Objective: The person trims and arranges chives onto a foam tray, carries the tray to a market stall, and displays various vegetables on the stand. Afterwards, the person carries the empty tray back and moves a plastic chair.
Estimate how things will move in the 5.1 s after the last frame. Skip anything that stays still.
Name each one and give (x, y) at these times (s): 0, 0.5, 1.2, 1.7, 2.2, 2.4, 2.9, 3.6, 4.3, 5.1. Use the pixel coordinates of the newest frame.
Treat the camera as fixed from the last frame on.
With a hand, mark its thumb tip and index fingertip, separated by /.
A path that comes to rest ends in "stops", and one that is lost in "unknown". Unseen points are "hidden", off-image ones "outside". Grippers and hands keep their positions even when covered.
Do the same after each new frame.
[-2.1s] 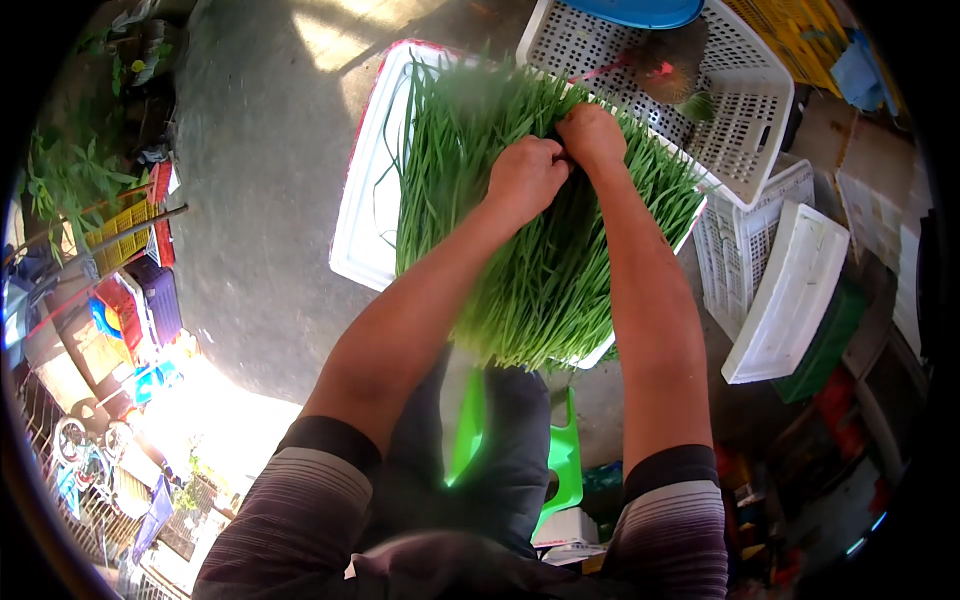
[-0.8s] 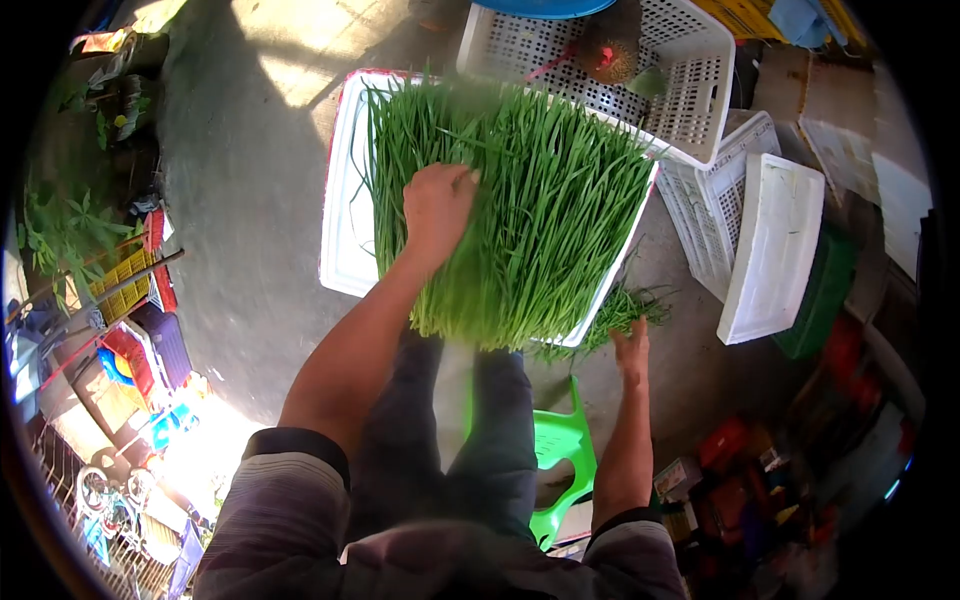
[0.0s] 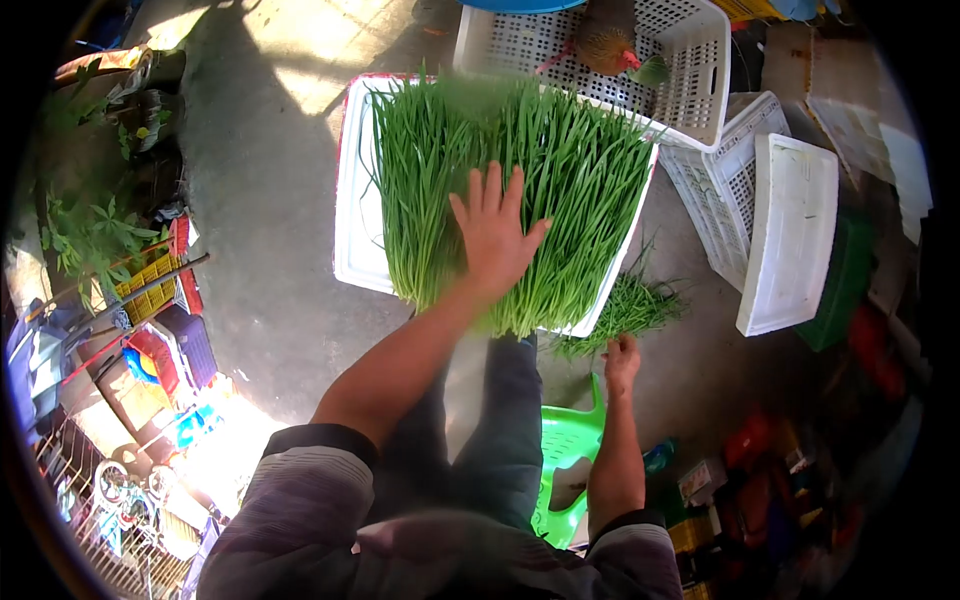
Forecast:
white foam tray with red-taped rim: (487, 201) (487, 201) (487, 201) (487, 201) (490, 203) (488, 202) (496, 220) (578, 315) (752, 420) (824, 432)
pile of green chives: (507, 202) (507, 202) (507, 200) (525, 205) (516, 205) (516, 203) (529, 227) (598, 352) (750, 442) (821, 450)
left hand: (542, 222)/(517, 173) (514, 255)/(513, 218) (382, 213)/(356, 211) (444, 204)/(419, 189) (340, 197)/(342, 205) (349, 201)/(350, 208) (336, 224)/(337, 231) (484, 351)/(453, 307) (819, 462)/(813, 438) (876, 438)/(878, 424)
right hand: (615, 337)/(613, 339) (618, 325)/(617, 326) (619, 312)/(638, 295) (597, 272)/(617, 273) (611, 264)/(605, 274) (610, 264)/(606, 276) (641, 308)/(632, 318) (628, 488)/(617, 476) (731, 524)/(722, 517) (797, 505)/(792, 502)

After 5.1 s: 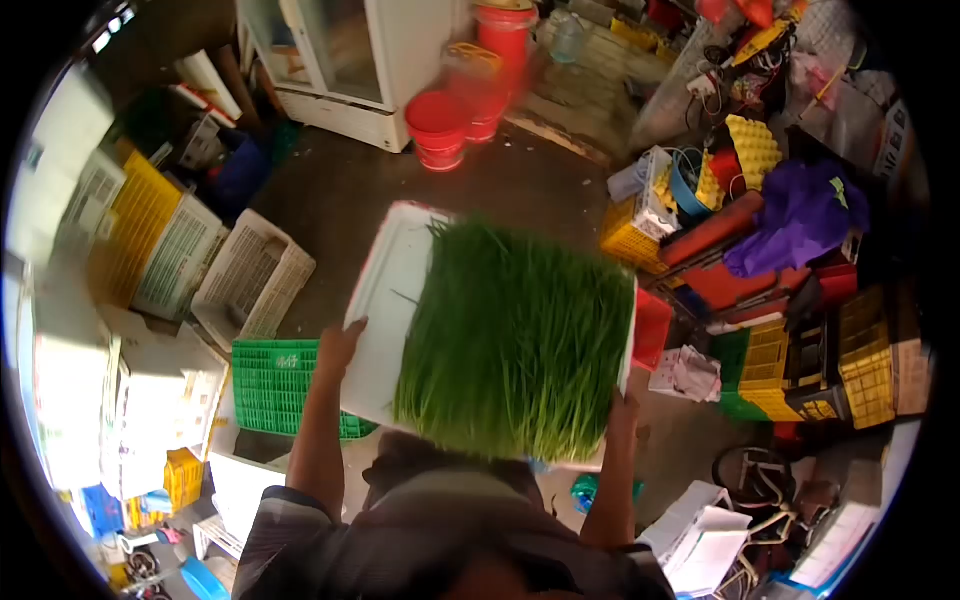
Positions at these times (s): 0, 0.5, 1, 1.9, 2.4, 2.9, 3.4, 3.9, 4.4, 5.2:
white foam tray with red-taped rim: (492, 337) (549, 136) (589, 51) outside outside outside outside outside outside outside
pile of green chives: (518, 339) (569, 138) (605, 54) outside outside outside outside outside outside outside
left hand: (362, 322)/(351, 321) (459, 123)/(450, 136) (538, 22)/(529, 30) outside outside outside outside outside outside outside
right hand: (611, 391)/(615, 391) (653, 190)/(656, 202) (663, 97)/(665, 108) (664, 23)/(663, 27) (656, 17)/(656, 20) outside outside outside outside outside

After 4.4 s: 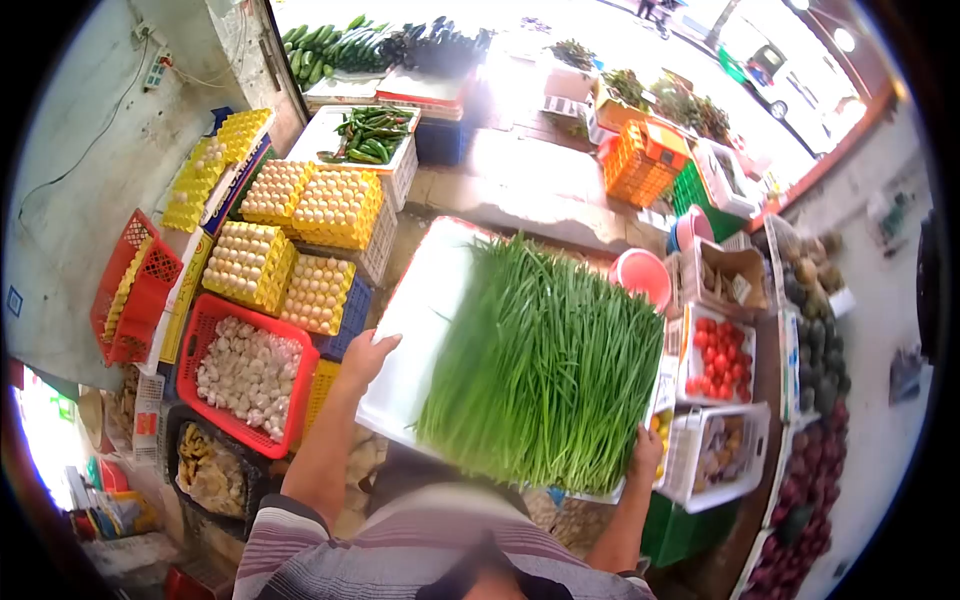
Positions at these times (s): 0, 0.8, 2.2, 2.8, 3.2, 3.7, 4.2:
white foam tray with red-taped rim: (513, 357) (588, 109) (587, 26) (551, 11) (537, 3) outside outside
pile of green chives: (543, 364) (603, 113) (595, 28) (560, 10) (546, 2) outside outside
left hand: (396, 338)/(388, 336) (524, 85)/(519, 91) (543, 8)/(540, 12) (522, 0)/(518, 6) outside outside outside
right hand: (641, 424)/(636, 422) (665, 157)/(662, 161) (633, 48)/(633, 51) (601, 23)/(600, 27) (582, 12)/(580, 15) outside/(561, 1) outside

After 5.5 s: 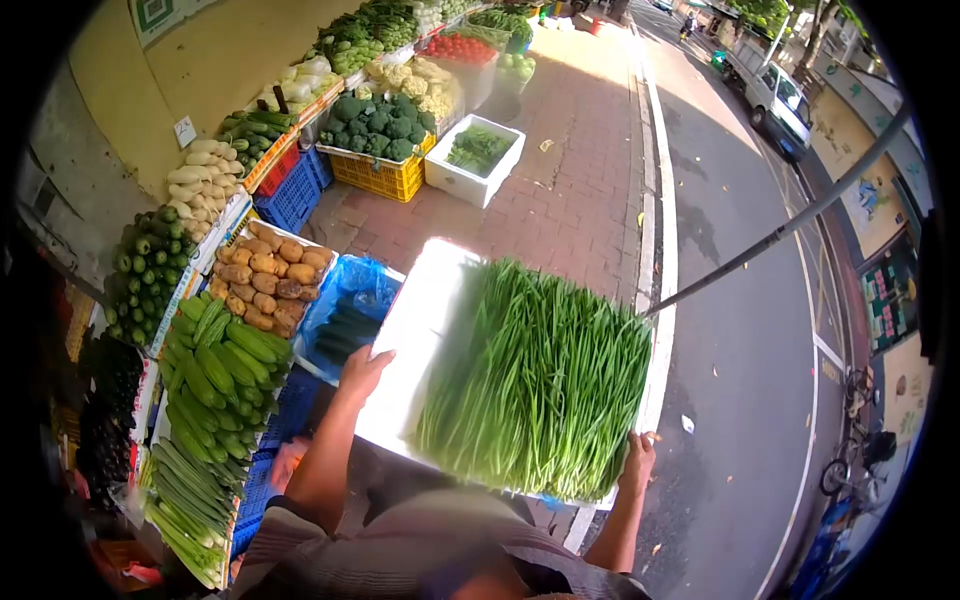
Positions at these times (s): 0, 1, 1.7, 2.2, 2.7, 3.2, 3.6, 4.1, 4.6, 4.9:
white foam tray with red-taped rim: (507, 372) (587, 103) (595, 53) (583, 30) (568, 12) (549, 1) (533, 1) (512, 7) (508, 13) (507, 13)
pile of green chives: (537, 379) (598, 125) (606, 68) (591, 42) (575, 22) (552, 10) (537, 9) (514, 14) (510, 19) (508, 19)
left hand: (391, 353)/(384, 352) (532, 93)/(521, 101) (561, 47)/(552, 53) (556, 27)/(550, 32) (546, 10)/(541, 13) (534, 4)/(531, 8) (519, 6)/(517, 10) (508, 11)/(507, 16) (506, 18)/(506, 22) (508, 20)/(508, 22)
right hand: (632, 435)/(628, 433) (655, 135)/(654, 144) (645, 71)/(643, 76) (622, 39)/(621, 44) (603, 21)/(602, 24) (572, 3)/(572, 4) outside/(553, 2) (526, 4)/(526, 6) stops

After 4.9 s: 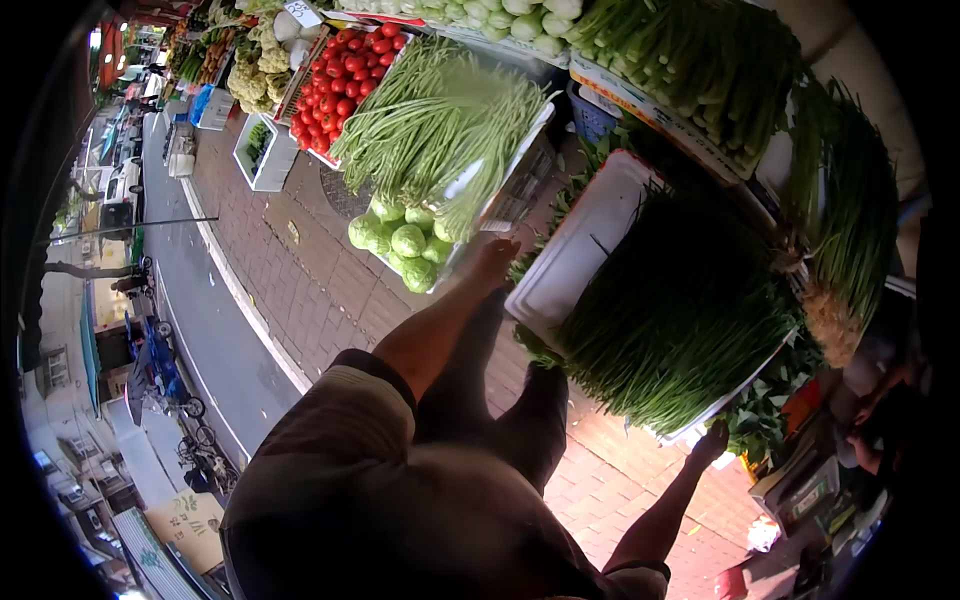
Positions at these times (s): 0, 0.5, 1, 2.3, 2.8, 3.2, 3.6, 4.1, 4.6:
white foam tray with red-taped rim: (653, 292) (624, 281) (651, 298) stops
pile of green chives: (678, 312) (649, 296) (676, 314) stops
pile of pale green long beans: (439, 132) (439, 132) (424, 134) (405, 121) (436, 143) (434, 137) (437, 140) (434, 138) (427, 137)
left hand: (515, 247)/(516, 248) (464, 222)/(472, 222) (388, 207)/(398, 208) (352, 113)/(344, 110) (356, 134)/(349, 134) (375, 142)/(369, 146) (397, 167)/(397, 165) (412, 172)/(409, 170) (402, 182)/(394, 180)
right hand: (719, 421)/(722, 418) (524, 194)/(533, 180) (448, 110)/(447, 88) (369, 158)/(389, 157) (475, 186)/(505, 190) (467, 179)/(492, 182) (466, 171)/(490, 171) (451, 151)/(466, 147) (447, 157)/(456, 156)

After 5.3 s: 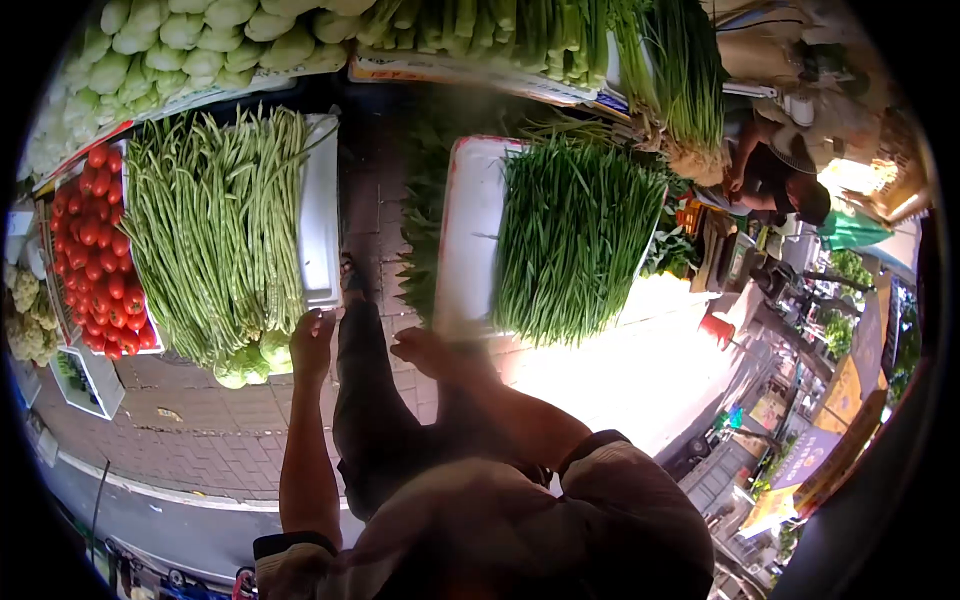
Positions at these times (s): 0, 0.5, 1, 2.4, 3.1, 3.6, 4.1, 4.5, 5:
bunch of thin leafy celery: (638, 75) (638, 75) (641, 57) (678, 55) (682, 67) (685, 44) (697, 40) stops
pile of long-stemmed leafy greens: (487, 33) (487, 33) (487, 33) (487, 33) (487, 33) (487, 33) outside outside outside
left hand: (328, 318)/(320, 312) (501, 289)/(484, 279) (554, 126)/(539, 120) (487, 136)/(465, 132) (484, 138)/(465, 135) (474, 128)/(456, 118) outside outside outside
right hand: (393, 349)/(400, 345) (613, 263)/(608, 255) (655, 126)/(658, 118) (689, 81)/(692, 84) (674, 112)/(684, 115) (662, 80)/(685, 75) (581, 33)/(596, 38) (612, 33)/(604, 38) (597, 23)/(584, 36)

